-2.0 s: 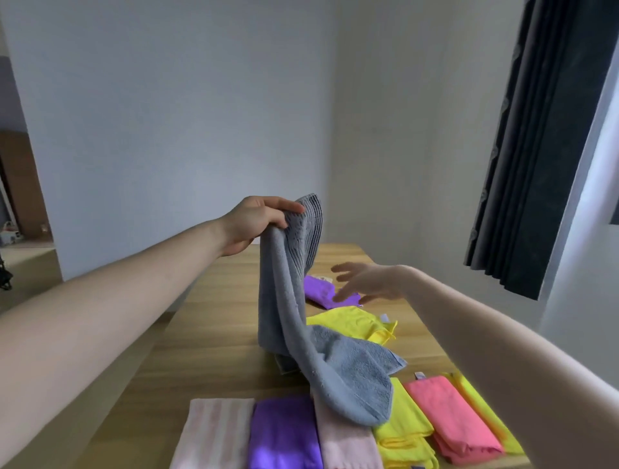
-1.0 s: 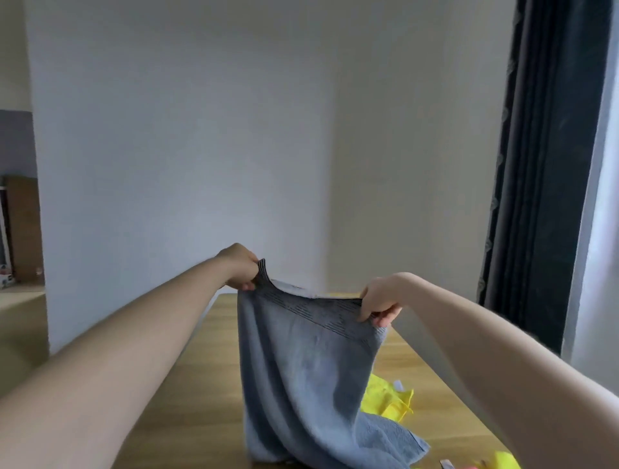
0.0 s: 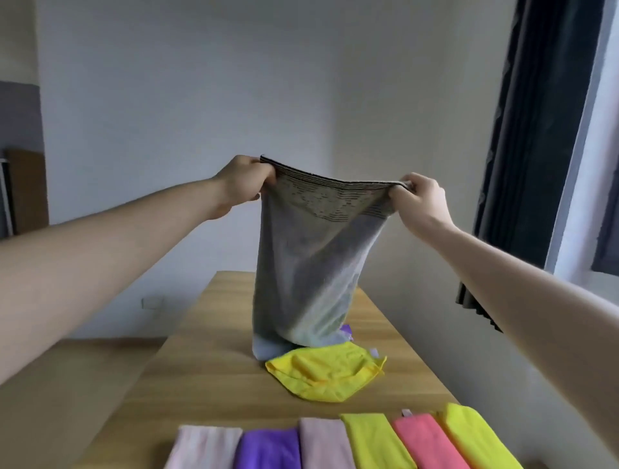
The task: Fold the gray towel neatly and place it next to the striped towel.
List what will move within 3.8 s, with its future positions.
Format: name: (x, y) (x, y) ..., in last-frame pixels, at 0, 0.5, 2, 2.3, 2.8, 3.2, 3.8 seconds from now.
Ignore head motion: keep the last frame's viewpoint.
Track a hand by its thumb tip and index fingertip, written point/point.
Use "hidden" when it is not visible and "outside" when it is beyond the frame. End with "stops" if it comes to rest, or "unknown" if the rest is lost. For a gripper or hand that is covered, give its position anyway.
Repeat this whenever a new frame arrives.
gray towel: (309, 261) (311, 422) (298, 403) stops
left hand: (272, 172)/(277, 175) (225, 333)/(226, 351) (243, 341)/(238, 349) (253, 359)/(240, 350) (261, 353)/(253, 355) (266, 362)/(264, 351) (265, 363)/(267, 355)
right hand: (398, 187)/(395, 192) (374, 346)/(372, 347) (339, 341)/(340, 340) (338, 352)/(342, 349) (339, 349)/(343, 344) (338, 349)/(335, 346) (343, 348)/(337, 333)

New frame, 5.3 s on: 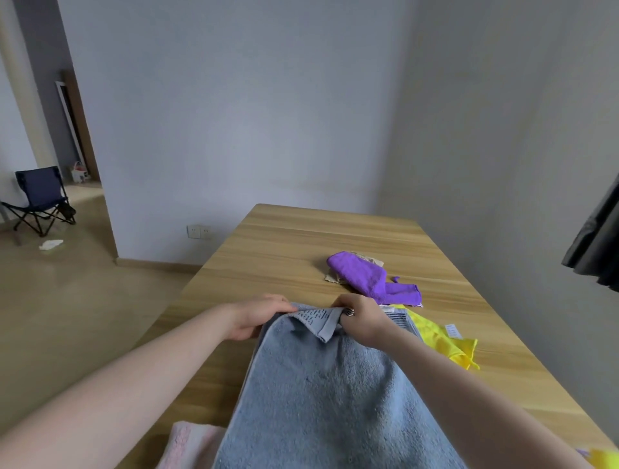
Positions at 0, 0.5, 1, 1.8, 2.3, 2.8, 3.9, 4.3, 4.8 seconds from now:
gray towel: (334, 392) (329, 395) (317, 381) (341, 382) (339, 373) (352, 393) (366, 446) (359, 424) (367, 444)
left hand: (299, 311)/(297, 319) (289, 318)/(292, 310) (272, 285)/(280, 293) (293, 313)/(293, 304) (297, 292)/(302, 282) (288, 294)/(287, 290) (284, 408)/(279, 415) (282, 391)/(285, 372) (260, 383)/(274, 380)
right hand: (347, 317)/(332, 314) (342, 316)/(331, 316) (311, 297)/(322, 295) (386, 320)/(382, 306) (387, 318)/(381, 305) (417, 307)/(412, 301) (459, 430)/(446, 423) (437, 399)/(429, 366) (497, 407)/(476, 402)

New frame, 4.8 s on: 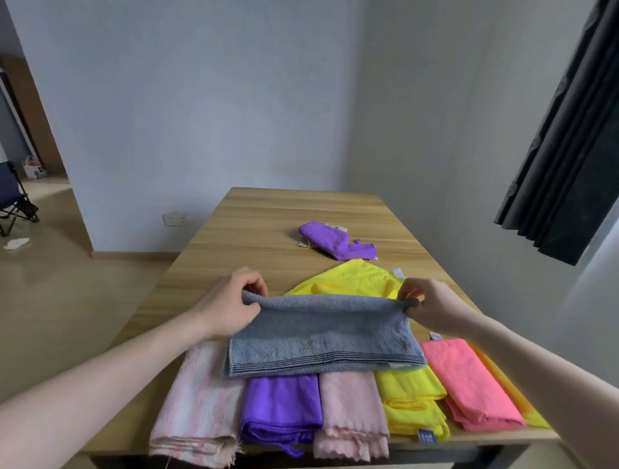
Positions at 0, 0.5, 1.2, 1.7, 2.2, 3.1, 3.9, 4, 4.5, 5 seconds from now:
gray towel: (327, 336) (342, 363) (328, 352) (304, 361) (257, 369) (265, 357) (172, 333) (148, 353) (111, 408) (138, 399)
left hand: (250, 305)/(260, 300) (276, 355)/(268, 346) (338, 389)/(339, 340) (285, 341)/(296, 323) (221, 327)/(236, 331) (283, 331)/(265, 334) (181, 295)/(163, 281) (154, 312)/(136, 299) (126, 361)/(125, 322) (184, 385)/(175, 336)
right hand: (413, 307)/(400, 304) (409, 337)/(407, 337) (392, 323)/(401, 324) (329, 284)/(335, 286) (250, 316)/(261, 320) (291, 352)/(296, 326) (292, 355)/(309, 329) (289, 359)/(304, 334) (283, 371)/(296, 345) (279, 379)/(296, 343)

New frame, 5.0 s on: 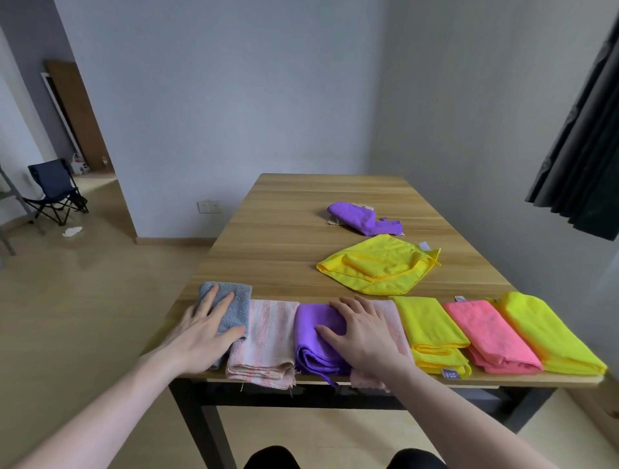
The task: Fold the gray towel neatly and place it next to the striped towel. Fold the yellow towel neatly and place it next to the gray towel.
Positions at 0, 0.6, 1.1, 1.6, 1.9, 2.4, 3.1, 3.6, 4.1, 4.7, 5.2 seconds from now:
gray towel: (222, 314) (232, 268) stops
yellow towel: (379, 265) (379, 265) (379, 265) (379, 265) (388, 256) (390, 255) (392, 235) (391, 218) (385, 209) (389, 144) (381, 217)
left hand: (242, 325)/(231, 289) (257, 315)/(244, 276) (271, 334)/(258, 295) (349, 286)/(353, 275) (376, 284)/(385, 292) (371, 275)/(380, 276) (391, 165)/(393, 160) (357, 145)/(370, 138) (322, 132)/(333, 133) (332, 67)/(336, 69) (332, 194)/(325, 200)
right hand: (319, 323)/(331, 299) (335, 321)/(332, 292) (308, 338)/(314, 302) (396, 305)/(399, 287) (403, 308)/(405, 293) (405, 307)/(406, 293) (406, 219)/(430, 195) (440, 156)/(434, 160) (442, 124)/(447, 132) (468, 75)/(453, 79) (450, 202)/(453, 214)

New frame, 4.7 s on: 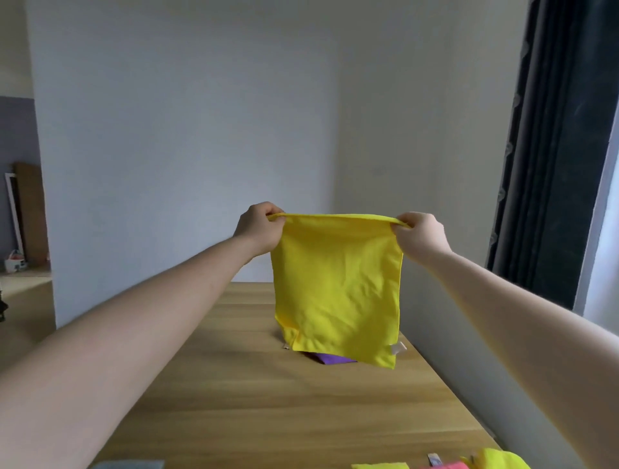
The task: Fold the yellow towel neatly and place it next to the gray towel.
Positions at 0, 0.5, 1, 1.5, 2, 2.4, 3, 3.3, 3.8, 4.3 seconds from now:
yellow towel: (338, 287) (332, 376) (330, 441) (321, 418) (321, 428) (320, 429) (326, 412) (327, 421) (329, 423) (326, 427)
left hand: (281, 217)/(285, 217) (279, 345)/(271, 354) (268, 406)/(263, 406) (265, 374)/(260, 379) (273, 390)/(257, 380) (272, 401)/(266, 390) (267, 401)/(268, 382) (277, 413)/(284, 407) (291, 406)/(285, 424) (302, 428)/(299, 403)
right hand: (400, 230)/(389, 231) (403, 351)/(408, 366) (401, 410)/(394, 407) (373, 372)/(374, 366) (364, 392)/(375, 377) (363, 397)/(364, 385) (385, 380)/(376, 373) (398, 413)/(384, 408) (389, 406)/(384, 406) (362, 417)/(374, 391)

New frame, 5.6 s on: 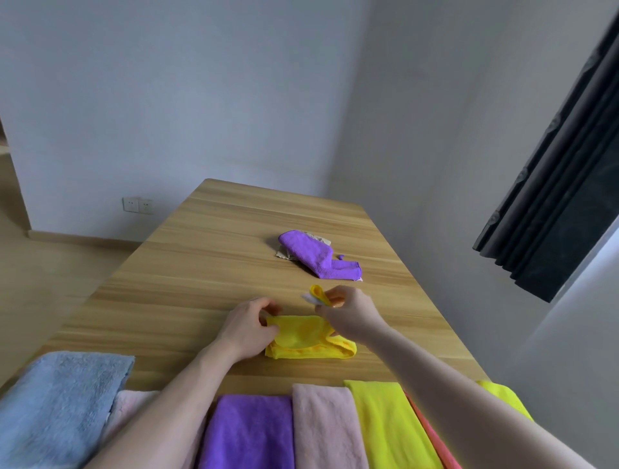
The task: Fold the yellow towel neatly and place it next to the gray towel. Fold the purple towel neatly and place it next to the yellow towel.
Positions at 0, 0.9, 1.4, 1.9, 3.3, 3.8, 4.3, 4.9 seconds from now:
yellow towel: (309, 335) (304, 332) (332, 320) (412, 338) (458, 348) stops
purple towel: (316, 255) (316, 255) (316, 255) (316, 255) (316, 255) (316, 255) (325, 266) (307, 325)
left hand: (274, 328)/(280, 313) (281, 320)/(270, 319) (277, 309)/(275, 306) (287, 328)/(282, 306) (290, 328)/(284, 305) (329, 301)/(328, 278) (328, 289)/(328, 289) (304, 305)/(306, 292)
right hand: (320, 305)/(324, 298) (321, 323)/(341, 310) (349, 318)/(359, 310) (426, 346)/(442, 327) (369, 348)/(372, 325) (367, 345)/(368, 325) (372, 346)/(370, 325) (370, 350)/(368, 333)

